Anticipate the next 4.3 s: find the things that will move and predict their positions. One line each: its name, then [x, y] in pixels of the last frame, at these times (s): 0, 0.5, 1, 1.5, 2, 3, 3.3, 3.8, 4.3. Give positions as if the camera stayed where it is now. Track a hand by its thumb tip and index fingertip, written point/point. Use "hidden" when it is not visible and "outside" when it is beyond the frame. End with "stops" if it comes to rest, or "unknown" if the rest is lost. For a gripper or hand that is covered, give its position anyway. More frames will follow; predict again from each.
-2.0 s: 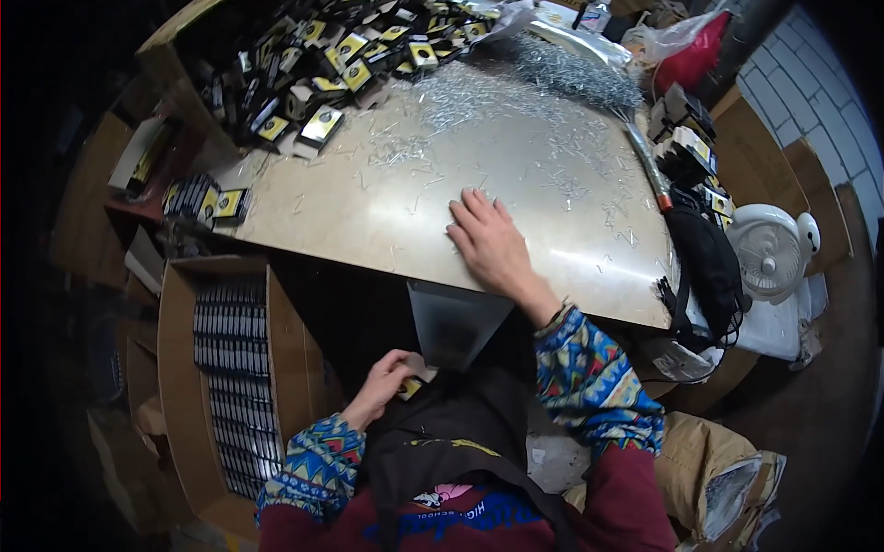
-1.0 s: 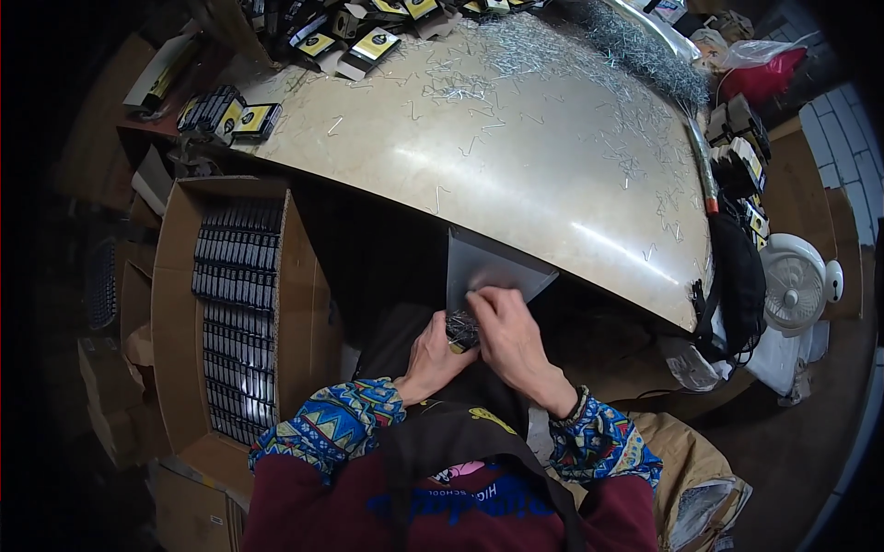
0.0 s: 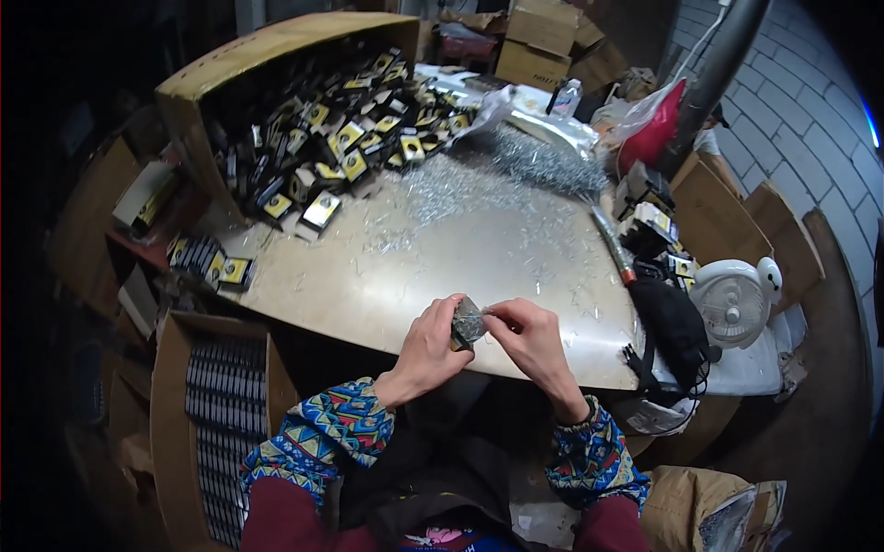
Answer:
small black and yellow box: [466, 326] [490, 286] [489, 301] [497, 296] [473, 311] [430, 319] [446, 335] [431, 355] [433, 366]
bunch of silver paper clips: [468, 322] [490, 283] hidden hidden hidden hidden hidden hidden hidden
left hand: [467, 350]/[459, 298] [512, 300]/[488, 263] [496, 294]/[493, 268] [445, 329]/[420, 274] [469, 349]/[445, 292] [448, 337]/[427, 306] [461, 358]/[434, 311] [447, 376]/[423, 322] [442, 387]/[417, 331]
right hand: [489, 318]/[490, 311] [520, 260]/[518, 248] [502, 295]/[500, 290] [527, 276]/[525, 275] [498, 292]/[497, 290] [462, 315]/[460, 311] [466, 317]/[477, 291] [462, 323]/[462, 313] [454, 347]/[450, 345]

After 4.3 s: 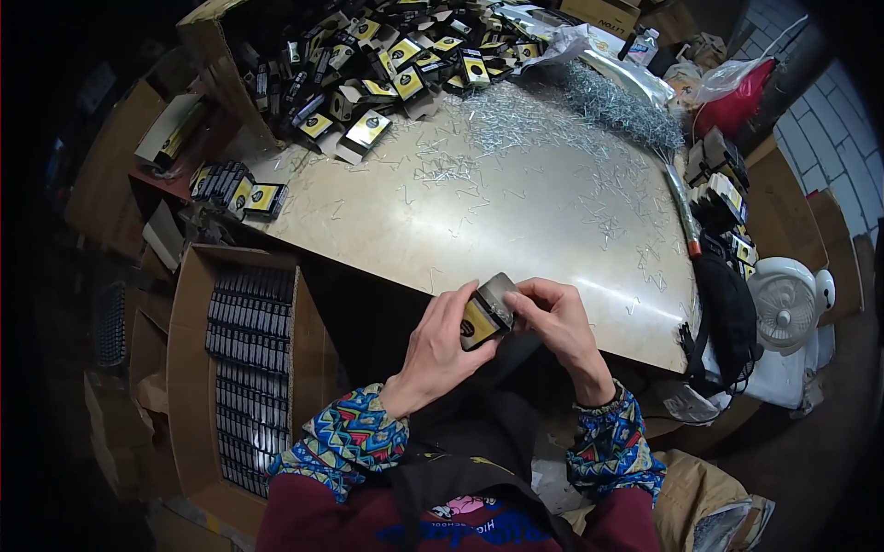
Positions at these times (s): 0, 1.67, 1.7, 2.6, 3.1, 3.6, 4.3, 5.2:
small black and yellow box: [483, 317] [476, 320] [476, 319] [469, 317] [335, 223] [342, 228] [310, 189] [265, 197]
small black and yellow box: [264, 199] [264, 199] [264, 199] [264, 199] [264, 199] [264, 199] [300, 179] [252, 189]
left hand: [490, 342]/[471, 276] [495, 339]/[464, 274] [493, 339]/[462, 273] [484, 335]/[462, 293] [327, 196]/[320, 202] [349, 207]/[341, 212] [322, 174]/[292, 175] [377, 150]/[365, 123]
right hand: [510, 299]/[504, 296] [496, 324]/[502, 297] [502, 323]/[510, 295] [481, 324]/[484, 310] [509, 313]/[504, 297] [480, 313]/[472, 298] [465, 321]/[455, 309] [491, 183]/[494, 162]

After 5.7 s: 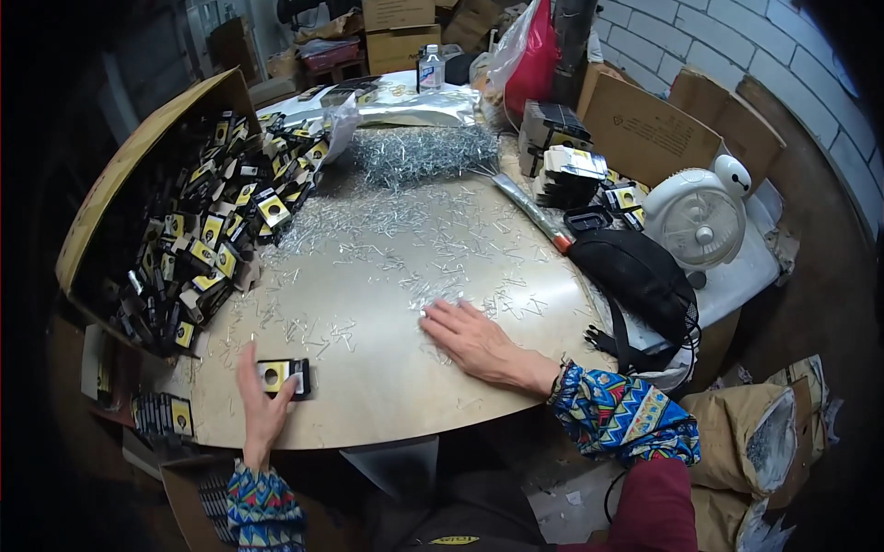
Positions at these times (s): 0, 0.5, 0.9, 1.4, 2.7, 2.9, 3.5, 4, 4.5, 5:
small black and yellow box: [285, 377] [290, 381] [342, 499] [423, 515] [395, 505] [378, 501] [377, 491] [402, 452] [382, 452] [357, 491]
bunch of silver paper clips: [439, 301] [422, 315] [414, 340] [387, 421] [407, 489] [396, 475] [396, 463] hidden hidden hidden
left hand: [283, 382]/[253, 346] [304, 390]/[280, 366] [316, 482]/[333, 476] [419, 499]/[417, 495] [431, 505]/[384, 473] [428, 493]/[375, 460] [425, 484]/[364, 444] [275, 480]/[238, 445] [177, 518]/[155, 477] [405, 481]/[331, 448]
right hand: [436, 350]/[425, 321] [413, 360]/[403, 331] [418, 333]/[415, 307] [365, 409]/[356, 380] [419, 485]/[414, 476] [411, 496]/[394, 477] [418, 470]/[401, 457] [438, 406]/[433, 399] [417, 398]/[411, 395] [405, 459]/[391, 444]

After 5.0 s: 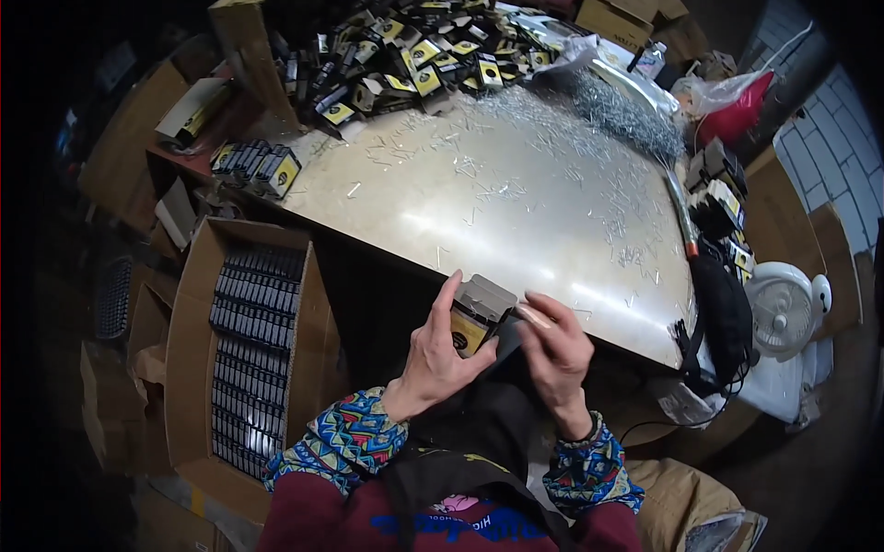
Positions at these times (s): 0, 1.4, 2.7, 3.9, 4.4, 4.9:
small black and yellow box: [472, 322] [465, 333] hidden [300, 181] stops
small black and yellow box: [337, 113] [337, 113] [339, 117] [454, 396] [456, 393] [434, 385]
bunch of silver paper clips: hidden hidden [606, 205] [505, 278] [465, 376] [433, 385]
left hand: [492, 347]/[456, 276] [474, 347]/[456, 309] [321, 137]/[343, 120] [451, 386]/[452, 380] [472, 407]/[453, 373] [449, 400]/[432, 366]
right hand: [516, 325]/[520, 301] [481, 333]/[483, 322] [579, 208]/[589, 191] [487, 271]/[496, 244] [503, 344]/[489, 327] [472, 390]/[464, 373]

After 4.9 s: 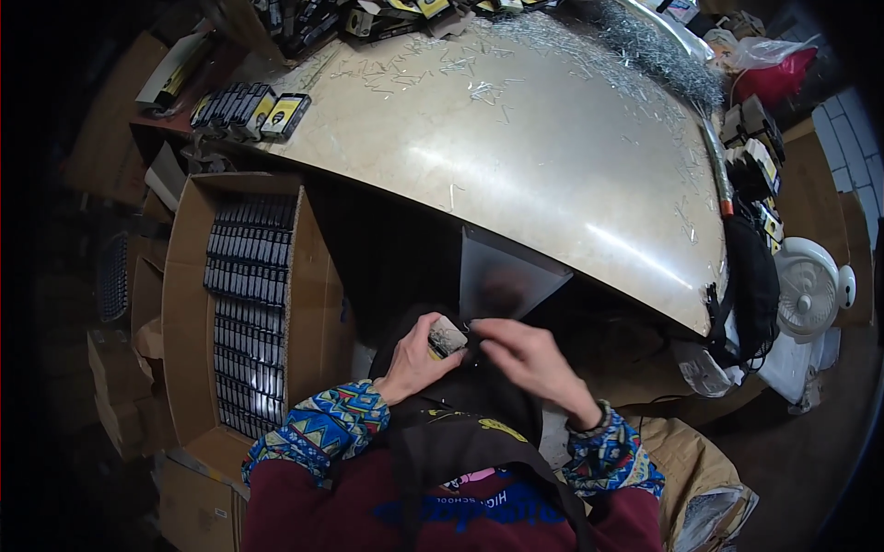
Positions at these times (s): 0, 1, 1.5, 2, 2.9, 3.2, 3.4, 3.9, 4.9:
small black and yellow box: [445, 339] [505, 277] [499, 279] [504, 291] [497, 288] [490, 274] [488, 278] [489, 279] [313, 128]
left hand: [461, 352]/[443, 314] [510, 309]/[495, 246] [502, 305]/[487, 241] [496, 313]/[487, 232] [502, 310]/[488, 229] [506, 294]/[483, 228] [500, 295]/[484, 239] [497, 299]/[482, 249] [332, 115]/[301, 117]
right hand: [487, 344]/[478, 325] [538, 275]/[540, 238] [520, 278]/[524, 252] [525, 267]/[520, 233] [517, 273]/[508, 258] [525, 286]/[527, 261] [507, 285]/[512, 258] [510, 278]/[511, 263] [504, 259]/[500, 240]

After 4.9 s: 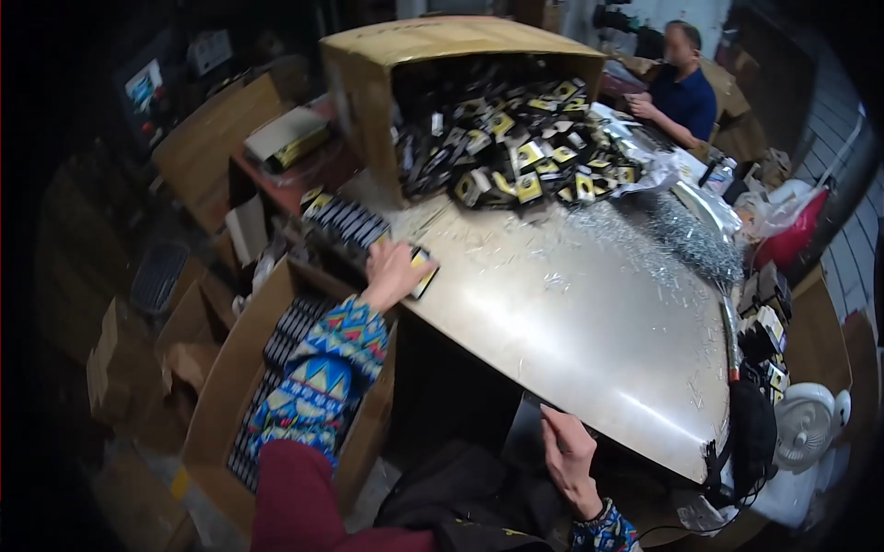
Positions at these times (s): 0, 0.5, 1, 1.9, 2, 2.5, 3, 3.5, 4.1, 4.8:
small black and yellow box: [420, 272] hidden hidden [393, 258] stops
small black and yellow box: hidden hidden [530, 202] [482, 475] [490, 483] [497, 479] [485, 465] [469, 463] [544, 438] [549, 442]
bunch of silver paper clips: hidden hidden [639, 317] [592, 355] [572, 376] [521, 463] [495, 462] [472, 460] [543, 438] [548, 442]
left hand: [435, 264]/[406, 252] [515, 199]/[534, 184] [522, 219]/[535, 212] [489, 464]/[493, 457] [498, 470]/[502, 461] [507, 485]/[502, 459] [502, 480]/[489, 456] [483, 480]/[476, 442] [547, 461]/[545, 408] [544, 460]/[561, 405]
right hand: [550, 418]/[551, 404] [609, 263]/[618, 253] [632, 324]/[639, 306] [584, 362]/[592, 340] [553, 384]/[568, 359] [562, 446]/[548, 431] [496, 486]/[494, 466] [511, 464]/[506, 447] [568, 442]/[568, 431] [561, 440]/[560, 433]

